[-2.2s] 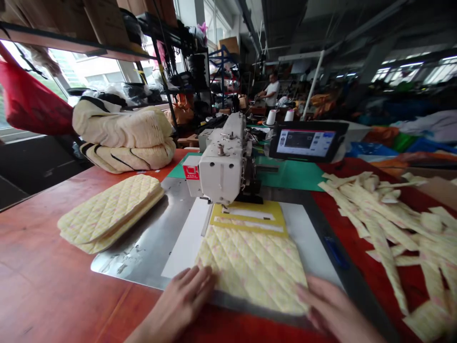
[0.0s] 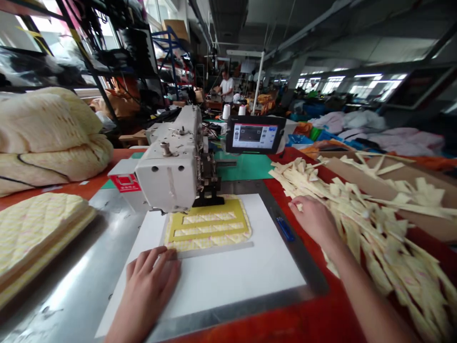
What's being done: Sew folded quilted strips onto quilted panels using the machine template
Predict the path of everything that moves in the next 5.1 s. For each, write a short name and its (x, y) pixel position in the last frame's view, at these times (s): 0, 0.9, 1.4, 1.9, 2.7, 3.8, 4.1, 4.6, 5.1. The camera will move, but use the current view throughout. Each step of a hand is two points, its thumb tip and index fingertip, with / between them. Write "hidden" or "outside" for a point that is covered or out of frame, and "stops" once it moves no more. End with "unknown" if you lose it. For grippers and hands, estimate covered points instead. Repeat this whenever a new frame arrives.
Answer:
yellow quilted strip: (318, 233) (206, 307) (203, 323) (202, 327) (209, 324) (220, 212) (217, 210) (212, 212) (216, 209)
left hand: (175, 264)/(176, 252) (202, 253)/(206, 250) (201, 257)/(202, 254) (199, 260)/(197, 261) (200, 261)/(192, 264) (177, 248)/(173, 252) (173, 247)/(172, 251) (169, 238)/(178, 232) (180, 235)/(189, 223)
right hand: (289, 203)/(290, 205) (198, 293)/(204, 290) (203, 253)/(205, 254) (202, 257)/(205, 257) (202, 255)/(203, 260) (190, 223)/(188, 229) (192, 224)/(180, 226) (187, 230)/(177, 225) (202, 220)/(190, 218)

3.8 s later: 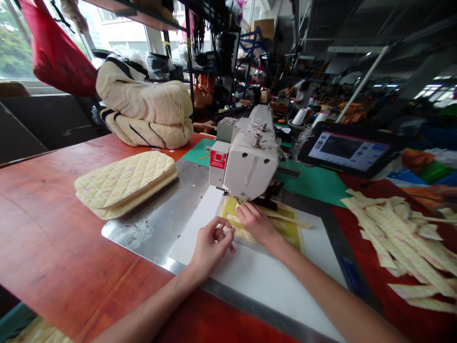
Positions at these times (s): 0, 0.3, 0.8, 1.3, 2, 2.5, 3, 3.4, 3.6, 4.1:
yellow quilted strip: (275, 216) (273, 214) (268, 213) (272, 212) (274, 220) (276, 218) (271, 214) (276, 220) (276, 220) (259, 216)
left hand: (236, 228)/(231, 230) (233, 226)/(229, 229) (227, 217)/(234, 215) (233, 219)/(242, 213) (232, 218)/(241, 213) (238, 218)/(242, 217) (231, 214)/(233, 216) (235, 222)/(238, 221) (236, 223)/(239, 223) (238, 249)/(239, 247)
right hand: (242, 213)/(239, 218) (244, 215)/(233, 212) (239, 218)/(232, 210) (255, 216)/(244, 209) (255, 223)/(246, 212) (261, 222)/(251, 211) (256, 219)/(246, 207) (260, 226)/(249, 213) (262, 221)/(254, 214) (277, 220)/(282, 222)

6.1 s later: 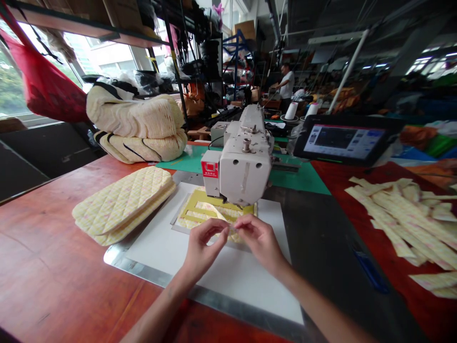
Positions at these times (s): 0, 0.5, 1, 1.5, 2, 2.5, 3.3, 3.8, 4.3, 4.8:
left hand: (229, 229)/(229, 230) (229, 232)/(227, 227) (234, 227)/(232, 229) (258, 233)/(260, 233) (235, 221)/(236, 221) (238, 221)/(238, 220) (241, 221)/(244, 220) (243, 222)/(245, 220) (236, 223)/(245, 220) (230, 220)/(245, 216)
right hand: (237, 227)/(237, 230) (234, 228)/(232, 226) (237, 227)/(237, 227) (272, 220)/(270, 216) (271, 218)/(270, 217) (272, 217)/(270, 217) (271, 216)/(270, 218) (270, 216)/(269, 218) (251, 227)/(243, 222) (246, 224)/(243, 224)

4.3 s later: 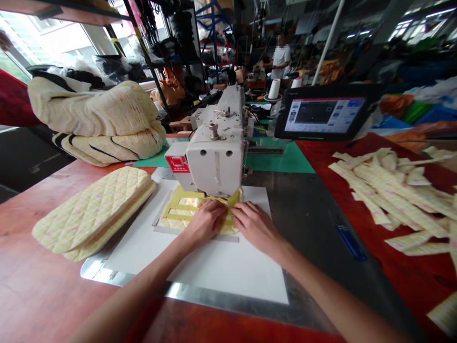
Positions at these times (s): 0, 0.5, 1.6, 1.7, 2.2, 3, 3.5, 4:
left hand: (221, 215)/(230, 211) (214, 213)/(229, 207) (210, 216)/(221, 208) (213, 215)/(223, 208) (213, 207)/(223, 203) (215, 215)/(225, 209) (194, 258)/(193, 264) unknown
right hand: (235, 217)/(227, 213) (230, 215)/(228, 215) (235, 217)/(227, 212) (237, 216)/(229, 213) (238, 209)/(229, 207) (239, 213)/(234, 218) (279, 209)/(286, 214) (299, 214)/(304, 220)

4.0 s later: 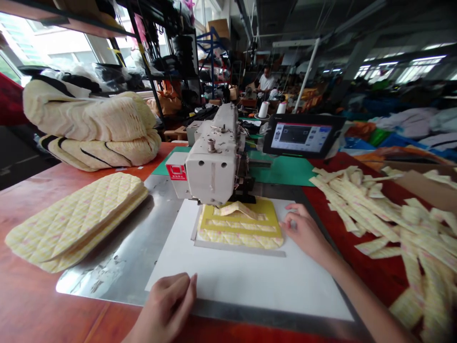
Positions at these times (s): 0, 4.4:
yellow quilted panel: (77, 213) (241, 269)
right hand: (284, 222)/(288, 228) (280, 279)/(278, 275)

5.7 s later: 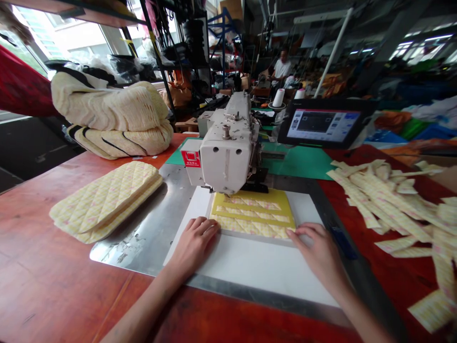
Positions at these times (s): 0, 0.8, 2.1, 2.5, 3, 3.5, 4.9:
right hand: (290, 231)/(295, 235) (291, 231)/(296, 235) (295, 234)/(295, 236) (296, 236)/(296, 239) (300, 234)/(300, 236) (297, 234)/(297, 235) (434, 221)/(422, 217)

